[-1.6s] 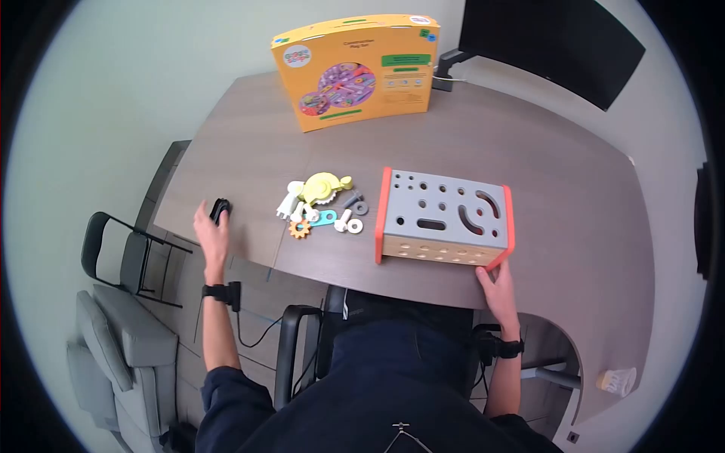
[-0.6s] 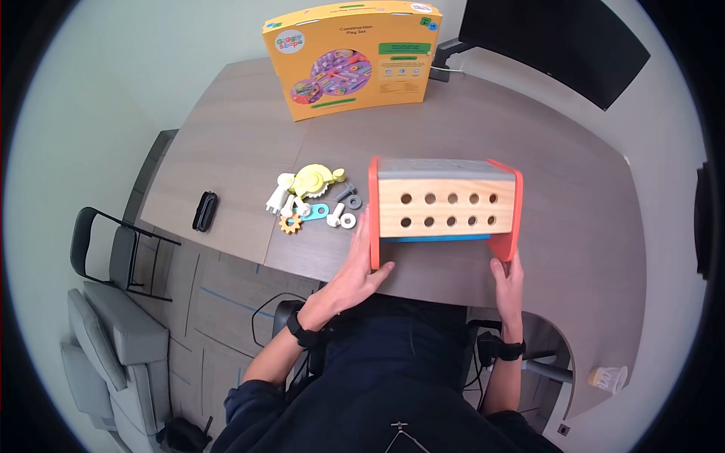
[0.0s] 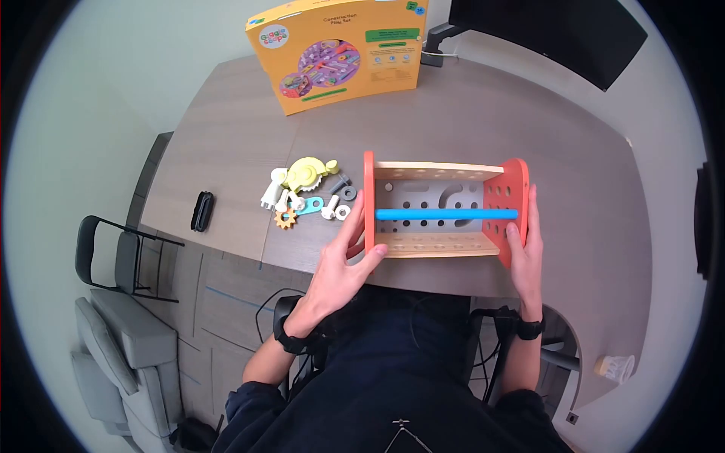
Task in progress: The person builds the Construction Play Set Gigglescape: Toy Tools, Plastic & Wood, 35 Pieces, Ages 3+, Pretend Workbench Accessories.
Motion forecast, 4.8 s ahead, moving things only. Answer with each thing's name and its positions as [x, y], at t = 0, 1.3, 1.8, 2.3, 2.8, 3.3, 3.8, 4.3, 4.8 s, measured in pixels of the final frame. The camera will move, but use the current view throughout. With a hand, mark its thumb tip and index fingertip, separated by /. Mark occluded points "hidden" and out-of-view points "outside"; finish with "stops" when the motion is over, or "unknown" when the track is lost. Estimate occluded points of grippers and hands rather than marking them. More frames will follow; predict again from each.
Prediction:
white toy bolt: [330, 207] [331, 202] [342, 214] [360, 278] [373, 282] [355, 234] [362, 234] stops
white toy nut: [342, 212] [342, 212] [348, 222] [374, 263] [390, 268] [391, 234] hidden hidden hidden
left hand: [383, 246]/[356, 190] [338, 224]/[338, 207] [343, 231]/[346, 223] [364, 282]/[370, 276] [374, 286]/[379, 271] [356, 236]/[361, 229] [361, 234]/[363, 226] [364, 229]/[366, 232] [355, 226]/[358, 236]
right hand: [512, 223]/[534, 185] [449, 237]/[442, 227] [421, 236]/[420, 233] [384, 286]/[379, 259] [397, 276]/[397, 256] [396, 232]/[398, 228] [386, 231]/[385, 225] stops

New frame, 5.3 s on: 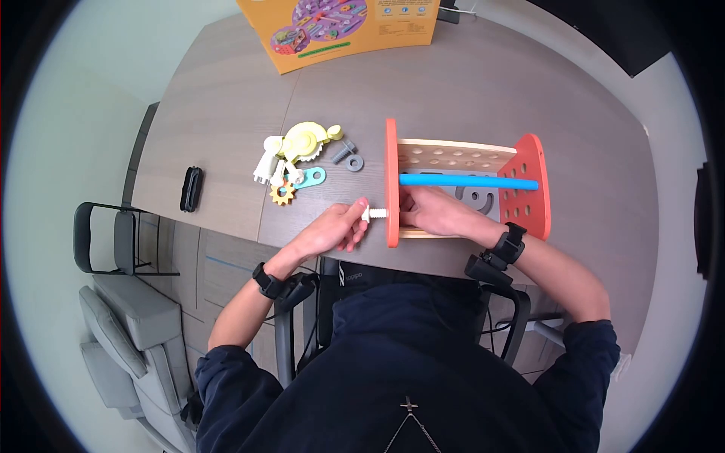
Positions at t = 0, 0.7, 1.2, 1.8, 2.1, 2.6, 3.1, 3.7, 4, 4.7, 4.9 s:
left hand: [365, 199]/[360, 233] [363, 212]/[365, 212] [363, 211]/[365, 222] [366, 211]/[367, 222] [369, 215]/[368, 213] [364, 209]/[364, 223] [366, 211]/[365, 217] [368, 216]/[364, 217] [368, 210]/[364, 219] [372, 214]/[370, 212] [371, 215]/[368, 209]

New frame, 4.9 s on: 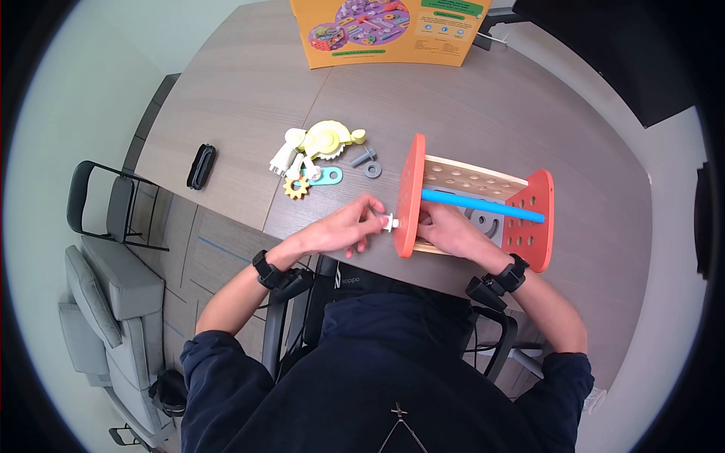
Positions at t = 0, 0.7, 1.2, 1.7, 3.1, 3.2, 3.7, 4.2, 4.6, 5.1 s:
wooden toy toolbox with red ends and blue handle: [473, 206] [473, 206] [473, 206] [474, 206] [474, 207] [474, 207] [474, 207] [474, 207] [473, 207] [504, 190]
white toy bolt: [390, 222] [391, 222] [391, 223] [393, 222] [395, 223] [395, 222] [395, 223] [394, 221] [393, 223] [425, 125]
left hand: [384, 223]/[380, 216] [389, 223]/[387, 215] [387, 218]/[384, 224] [388, 219]/[384, 221] [389, 223]/[387, 226] [391, 224]/[388, 229] [388, 232]/[389, 217] [391, 230]/[391, 215] [391, 194]/[399, 194] [433, 178]/[431, 132]
right hand: [405, 224]/[407, 218] [405, 223]/[407, 216] [404, 224]/[406, 216] [405, 224]/[406, 216] [406, 223]/[408, 219] [405, 223]/[408, 218] [403, 222]/[404, 220] [425, 233]/[426, 218] [555, 218]/[542, 208] [601, 219]/[569, 191]

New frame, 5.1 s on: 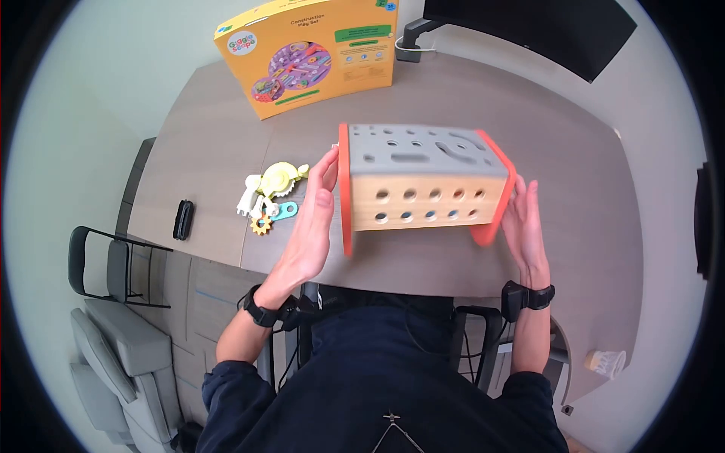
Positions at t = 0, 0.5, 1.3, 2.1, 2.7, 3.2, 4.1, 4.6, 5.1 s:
orange toy gear: [262, 224] [262, 224] [262, 224] [264, 228] [267, 231] [309, 241] [370, 238] [378, 231] [389, 235]
white toy peg: [257, 208] [257, 208] [257, 208] hidden hidden [305, 222] [357, 232] [376, 246] [390, 225]
left hand: [323, 185]/[337, 151] [350, 199]/[337, 161] [293, 272]/[282, 270] [265, 223]/[252, 208] [272, 232]/[257, 217] [312, 249]/[299, 232] [361, 256]/[359, 240] [373, 258]/[371, 243] [382, 246]/[380, 213]
right hand: [534, 179]/[498, 165] [487, 186]/[480, 171] [484, 252]/[475, 243] [415, 270]/[405, 269] [393, 273]/[386, 273] [321, 244]/[308, 241] [374, 245]/[362, 241] [393, 234]/[383, 221] [392, 243]/[390, 225]

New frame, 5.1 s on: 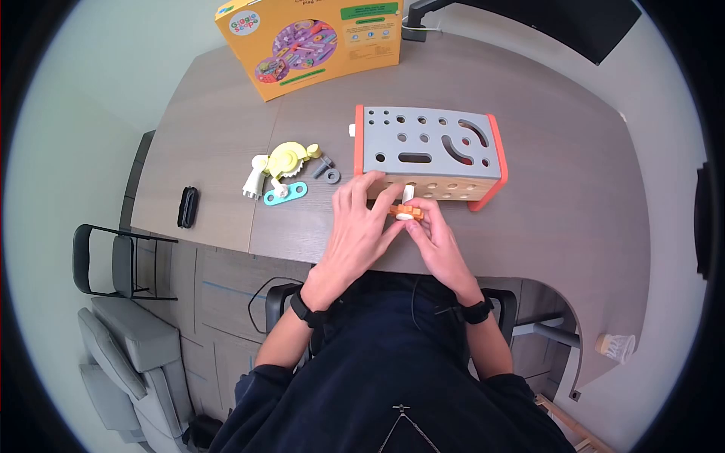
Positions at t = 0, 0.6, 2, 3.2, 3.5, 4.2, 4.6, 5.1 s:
orange toy gear: [406, 212] [415, 201] [412, 185] stops
gray toy bolt: [323, 166] [323, 166] hidden [425, 226] [374, 225] [334, 212] [334, 209] [320, 187]
left hand: [398, 223]/[397, 188] [413, 207]/[406, 161] [318, 159]/[314, 151] [400, 230]/[402, 198] [356, 233]/[356, 205] [332, 226]/[329, 208] [334, 219]/[328, 207] [317, 197]/[317, 181]
right hand: [409, 220]/[406, 202] [419, 209]/[413, 192] [433, 215]/[424, 205] [424, 232]/[432, 219] [371, 237]/[383, 217] [331, 231]/[333, 219] [347, 246]/[345, 226] [461, 201]/[463, 155]

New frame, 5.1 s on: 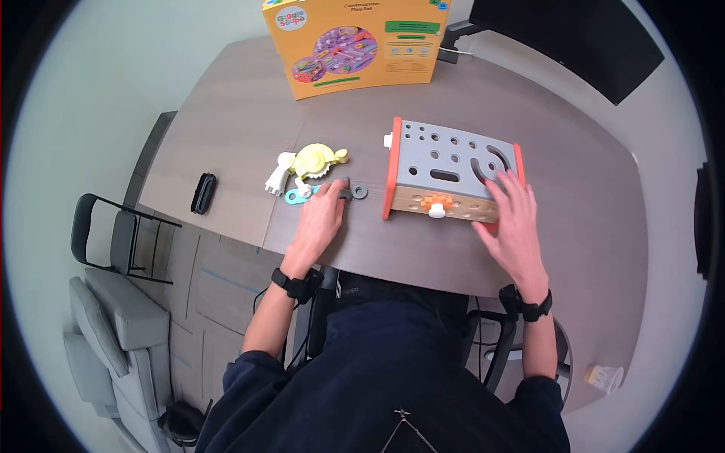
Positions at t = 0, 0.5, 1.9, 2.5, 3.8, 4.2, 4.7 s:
wooden toy toolbox with red ends and blue handle: [453, 172] [453, 172] [428, 212] [424, 213] [442, 202] stops
white toy bolt: [387, 140] [387, 140] [412, 173] stops
white toy peg: [436, 211] [436, 211] [454, 204] stops
gray toy bolt: [346, 193] [348, 189] [348, 189] [348, 181] [467, 231] [508, 216] [471, 241]
gray toy nut: [360, 191] [360, 191] [360, 191] [360, 191] [457, 215] [428, 198] hidden
left hand: [341, 202]/[343, 186] [362, 226]/[366, 202] [392, 236]/[393, 210] [358, 199]/[359, 178] [460, 222]/[469, 212] [421, 204]/[434, 193] [414, 225]/[422, 219]
right hand: [481, 222]/[490, 180] [478, 207]/[466, 180] [462, 235]/[452, 244] [460, 234]/[455, 243] [445, 243]/[473, 222] [498, 225]/[505, 211] [475, 243]/[463, 236]

